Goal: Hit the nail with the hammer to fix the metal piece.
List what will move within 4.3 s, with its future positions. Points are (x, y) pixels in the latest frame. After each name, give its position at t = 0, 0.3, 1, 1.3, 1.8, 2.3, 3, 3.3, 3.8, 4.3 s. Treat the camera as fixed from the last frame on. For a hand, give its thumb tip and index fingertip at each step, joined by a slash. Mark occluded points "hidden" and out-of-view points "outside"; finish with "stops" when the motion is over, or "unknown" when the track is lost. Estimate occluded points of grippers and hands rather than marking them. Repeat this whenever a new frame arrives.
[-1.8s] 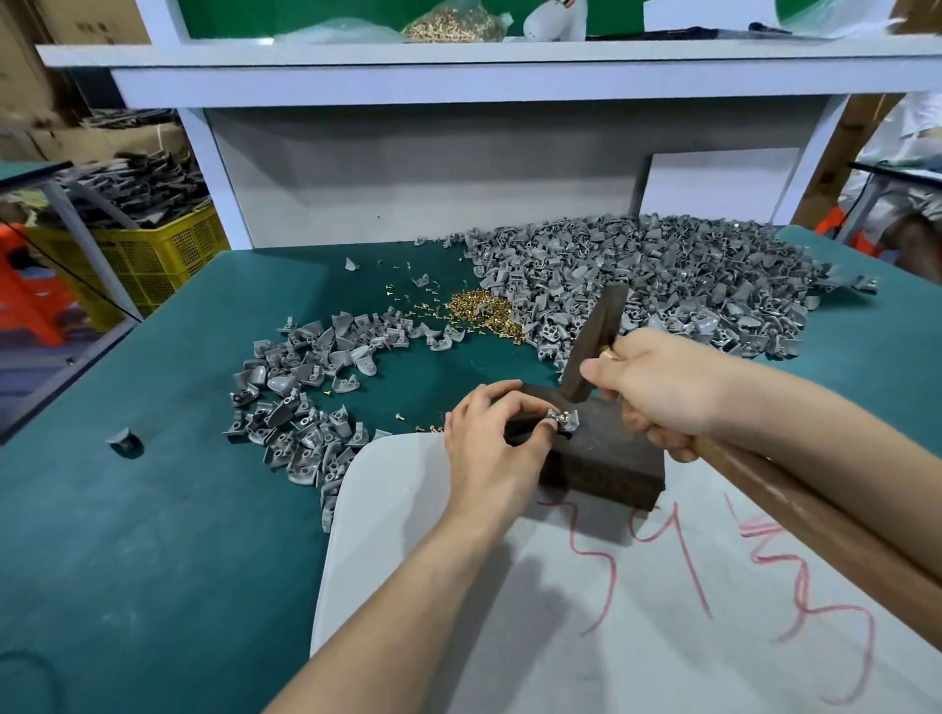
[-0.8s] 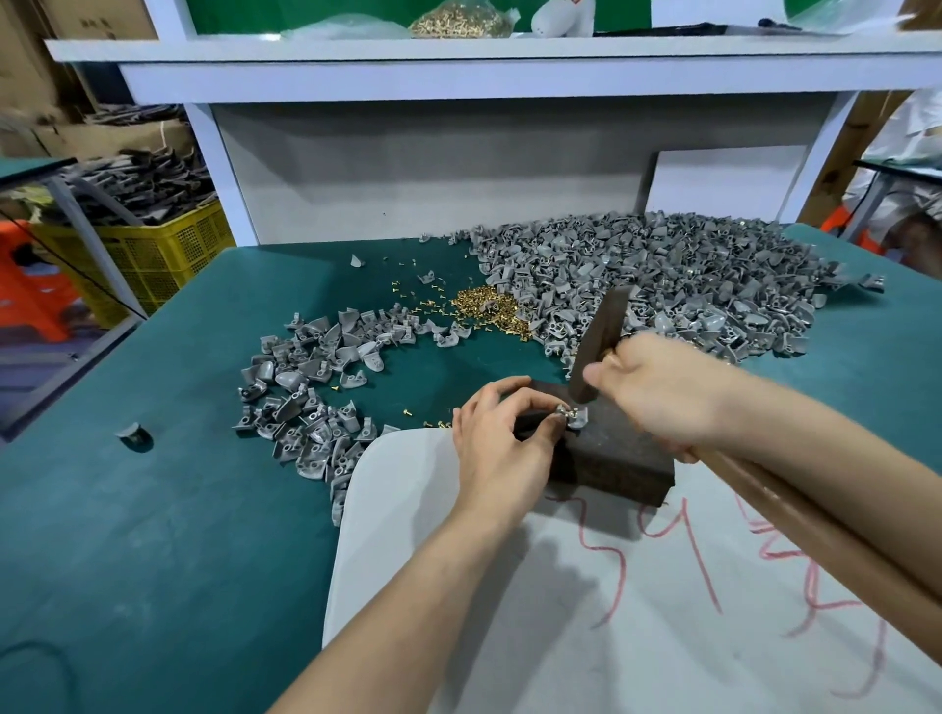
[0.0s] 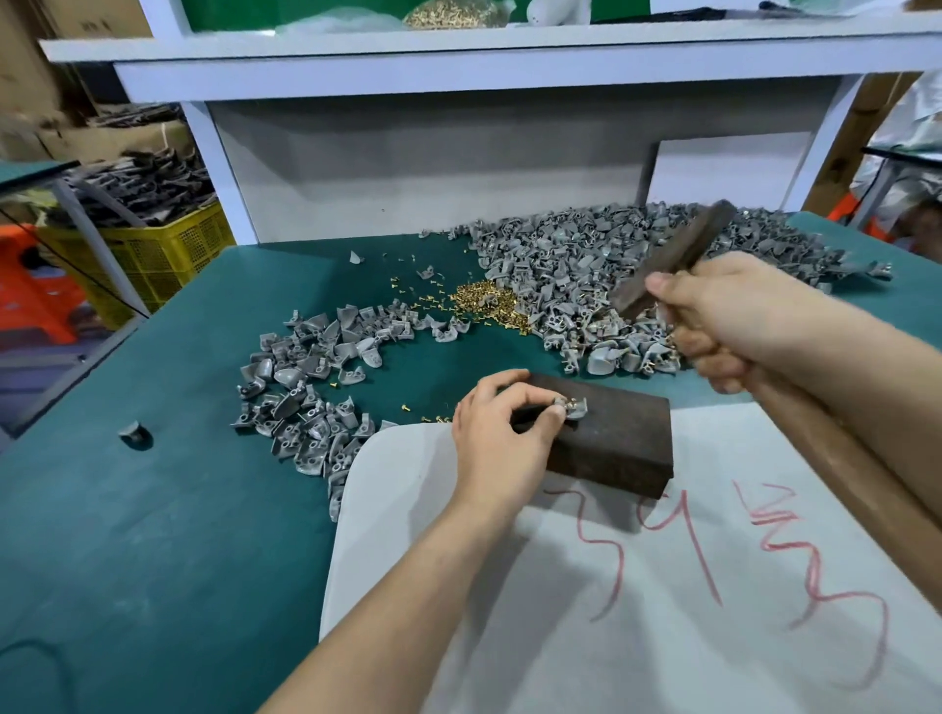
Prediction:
wooden-handled hammer: (795, 412) (754, 481) (782, 547) (782, 547) (782, 547) (782, 547) (782, 547) (782, 547) (761, 519) (835, 473)
small grey metal piece: (575, 409) (580, 406) (588, 397) (585, 398) (591, 402) (588, 405) (594, 403) (594, 413) (599, 420) (599, 423)
left hand: (558, 402)/(566, 402) (565, 397)/(574, 402) (588, 394)/(595, 399) (591, 402)/(596, 391) (601, 405)/(601, 406) (597, 403)/(599, 404) (580, 398)/(591, 389) (585, 397)/(596, 393) (591, 416)/(592, 416) (583, 418)/(590, 421)
right hand: (642, 274)/(663, 313) (669, 365)/(675, 398) (597, 395)/(578, 382) (590, 402)/(593, 398) (596, 404)/(597, 408) (595, 405)/(596, 412) (612, 395)/(599, 393) (600, 403)/(596, 402) (677, 420)/(736, 446) (712, 370)/(715, 381)

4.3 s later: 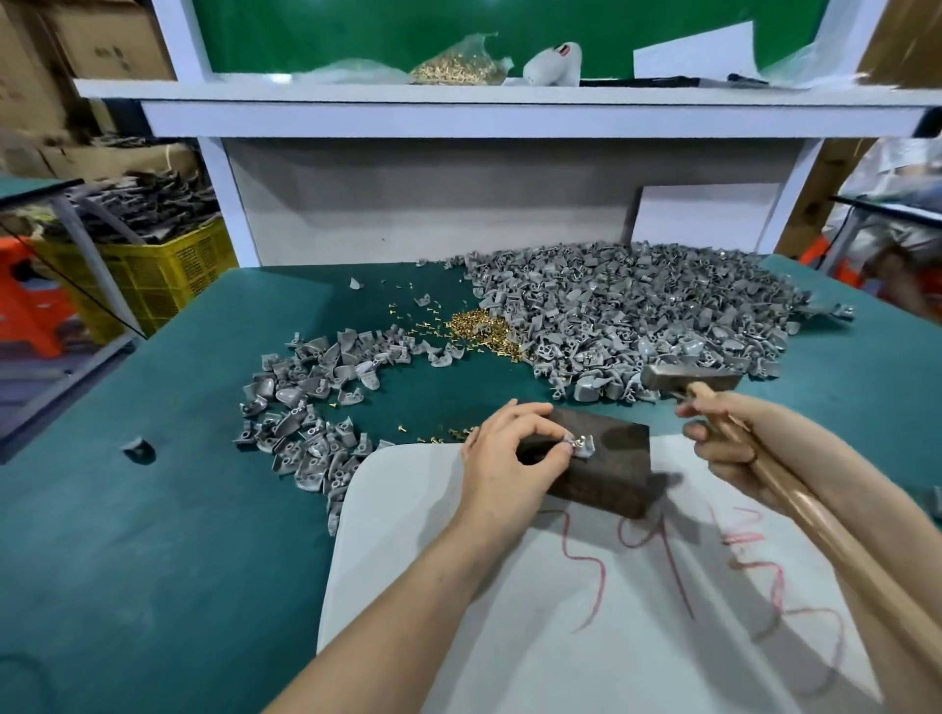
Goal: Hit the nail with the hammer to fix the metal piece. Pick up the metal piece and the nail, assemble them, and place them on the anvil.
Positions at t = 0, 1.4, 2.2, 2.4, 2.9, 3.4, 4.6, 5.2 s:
wooden-handled hammer: (787, 493) (789, 492) (698, 517) (694, 546) stops
small grey metal piece: hidden hidden hidden hidden (393, 367) (398, 414) (548, 414) (584, 409)
small brass nail: hidden hidden hidden hidden hidden hidden (571, 423) (588, 407)
left hand: (568, 441)/(574, 444) (573, 442)/(578, 445) (495, 346)/(499, 320) (374, 387)/(389, 366) (398, 374)/(412, 357) (400, 425)/(413, 417) (565, 421)/(554, 406) (575, 419)/(587, 376)
right hand: (686, 400)/(688, 410) (665, 336)/(676, 369) (675, 398)/(700, 443) (646, 386)/(681, 426) (611, 407)/(619, 421) (616, 403)/(623, 422) (570, 430)/(573, 424) (584, 411)/(593, 409)

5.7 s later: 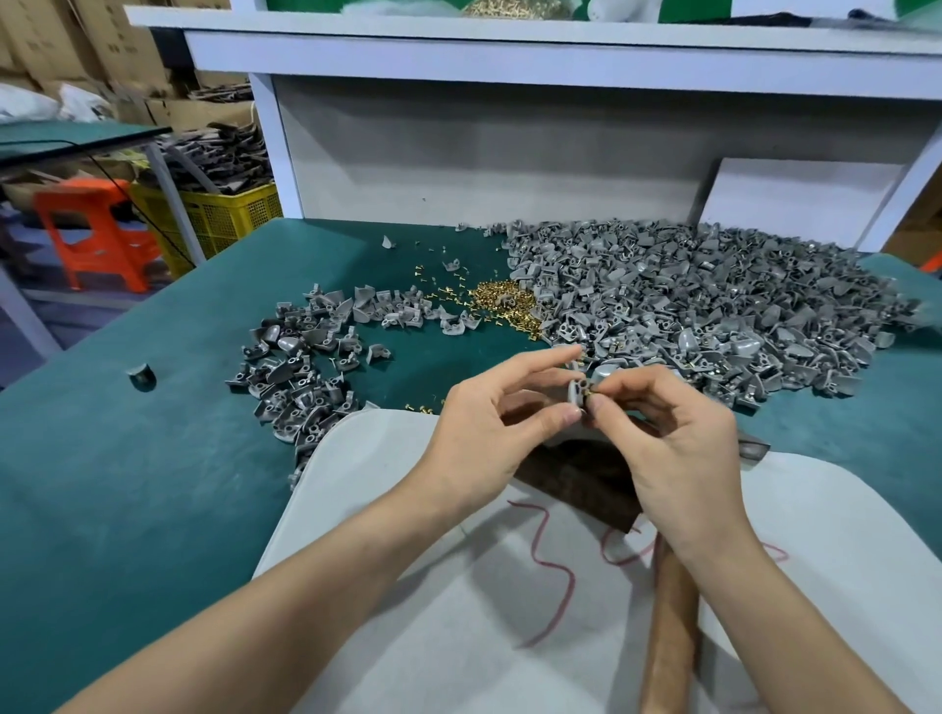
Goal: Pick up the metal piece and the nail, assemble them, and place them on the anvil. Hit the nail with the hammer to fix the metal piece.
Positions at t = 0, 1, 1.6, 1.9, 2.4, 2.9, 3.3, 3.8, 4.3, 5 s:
wooden-handled hammer: (674, 589) (674, 589) (674, 589) (674, 589) (674, 589) (674, 589) (674, 589) (791, 587) (738, 560) (747, 573)
small grey metal piece: (577, 392) (575, 397) (573, 403) (571, 391) (576, 393) (572, 399) (568, 422) (566, 428) (580, 439) (580, 435)
small brass nail: (587, 390) (586, 399) (582, 408) (583, 398) (586, 400) (582, 403) (565, 416) (565, 421) (577, 431) (576, 429)
left hand: (578, 411)/(587, 349) (577, 429)/(581, 384) (578, 435)/(581, 388) (577, 421)/(577, 372) (580, 427)/(579, 378) (575, 426)/(572, 392) (555, 420)/(559, 413) (553, 425)/(554, 426) (563, 433)/(563, 428) (560, 432)/(558, 432)
right hand: (585, 399)/(593, 393) (579, 407)/(584, 406) (577, 414)/(579, 410) (581, 417)/(582, 400) (584, 411)/(586, 402) (574, 417)/(586, 386) (687, 401)/(719, 434) (707, 424)/(711, 443) (604, 380)/(625, 432) (612, 358)/(635, 420)

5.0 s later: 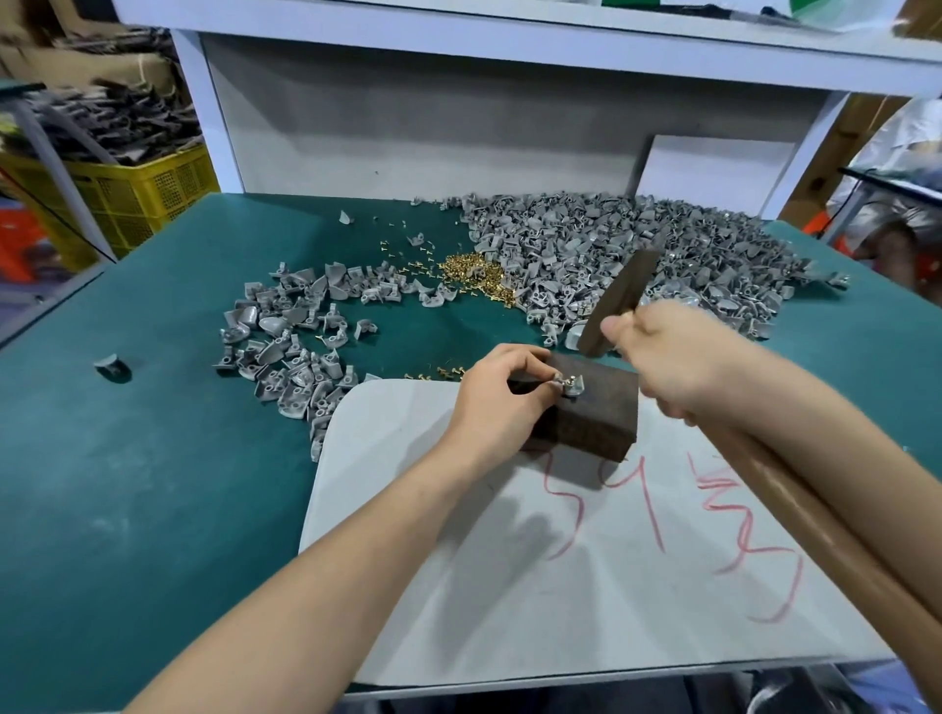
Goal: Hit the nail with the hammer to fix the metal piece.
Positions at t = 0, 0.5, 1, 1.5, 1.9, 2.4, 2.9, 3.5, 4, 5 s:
wooden-handled hammer: (743, 456) (749, 464) (727, 466) (727, 421) (699, 431) (711, 449) (701, 468) (738, 446) (721, 422) (692, 501)
small grey metal piece: (573, 386) (569, 383) (570, 382) (572, 380) (570, 377) (569, 382) (568, 386) (570, 385) (573, 387) (550, 362)
small brass nail: (568, 381) (566, 379) (567, 378) (568, 377) (567, 372) (567, 380) (565, 382) (566, 382) (571, 384) (548, 360)
left hand: (555, 385)/(553, 385) (551, 384)/(550, 382) (550, 383)/(553, 382) (556, 381)/(561, 382) (553, 373)/(560, 379) (555, 387)/(556, 378) (554, 388)/(554, 382) (552, 385)/(551, 387) (557, 381)/(567, 389) (534, 358)/(548, 352)
right hand: (604, 315)/(629, 365) (619, 323)/(636, 369) (610, 318)/(628, 367) (624, 284)/(631, 324) (612, 330)/(602, 357) (592, 328)/(616, 377) (589, 342)/(617, 383) (601, 305)/(626, 352) (620, 312)/(621, 343) (614, 333)/(616, 328)

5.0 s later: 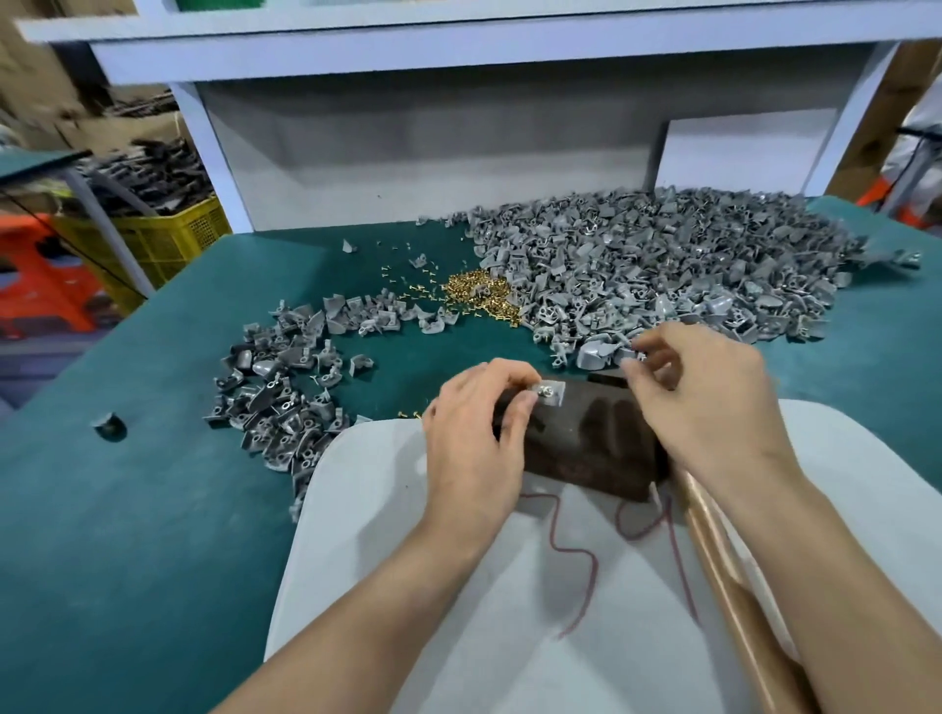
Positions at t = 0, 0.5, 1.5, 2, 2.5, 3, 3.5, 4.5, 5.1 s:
small grey metal piece: (549, 393) (563, 358) (539, 386) (540, 393) (540, 394) (540, 394) (546, 389) (534, 407) (528, 415)
small brass nail: (546, 392) (563, 372) hidden hidden hidden hidden (543, 377) hidden hidden
left hand: (531, 390)/(544, 383) (548, 380)/(549, 370) (541, 396)/(543, 384) (542, 403)/(548, 391) (546, 402)/(549, 390) (544, 399)/(547, 391) (529, 378)/(537, 376) (528, 388)/(541, 404) (523, 396)/(531, 407)
right hand: (624, 352)/(627, 345) (580, 364)/(582, 353) (550, 385)/(549, 389) (547, 390)/(546, 397) (541, 391)/(550, 400) (546, 392)/(549, 385) (564, 365)/(549, 368) (543, 403)/(541, 409) (542, 410)/(545, 414)

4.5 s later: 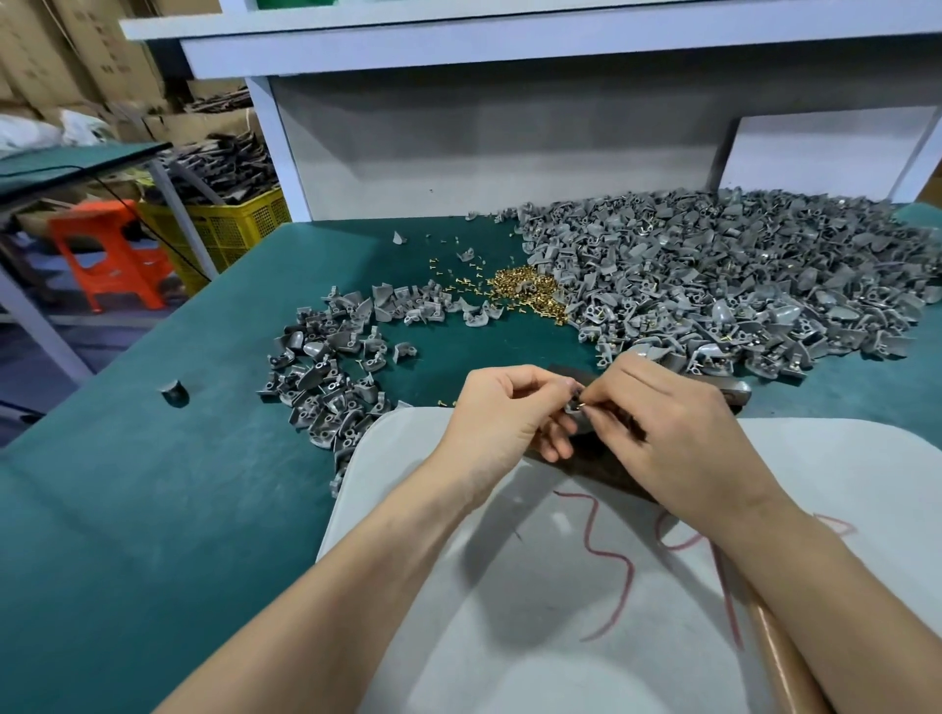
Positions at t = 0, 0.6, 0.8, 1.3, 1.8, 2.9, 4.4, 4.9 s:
wooden-handled hammer: (758, 611) (758, 611) (758, 611) (758, 611) (758, 611) (758, 611) (839, 539) (826, 525)
small grey metal piece: (577, 405) (570, 413) (569, 411) (590, 393) (603, 363) (609, 395) (610, 417) (612, 416)
small brass nail: hidden hidden hidden hidden (606, 367) (607, 392) (607, 411) (609, 412)
left hand: (572, 385)/(584, 402) (566, 394)/(574, 405) (564, 392)/(574, 403) (579, 374)/(587, 376) (583, 379)/(593, 362) (594, 396)/(609, 383) (590, 414)/(595, 412) (590, 412)/(593, 414)
right hand: (588, 401)/(584, 409) (585, 409)/(588, 414) (586, 408)/(588, 413) (600, 394)/(590, 385) (603, 377)/(611, 341) (716, 324)/(707, 372) (647, 352)/(689, 404) (653, 333)/(673, 392)

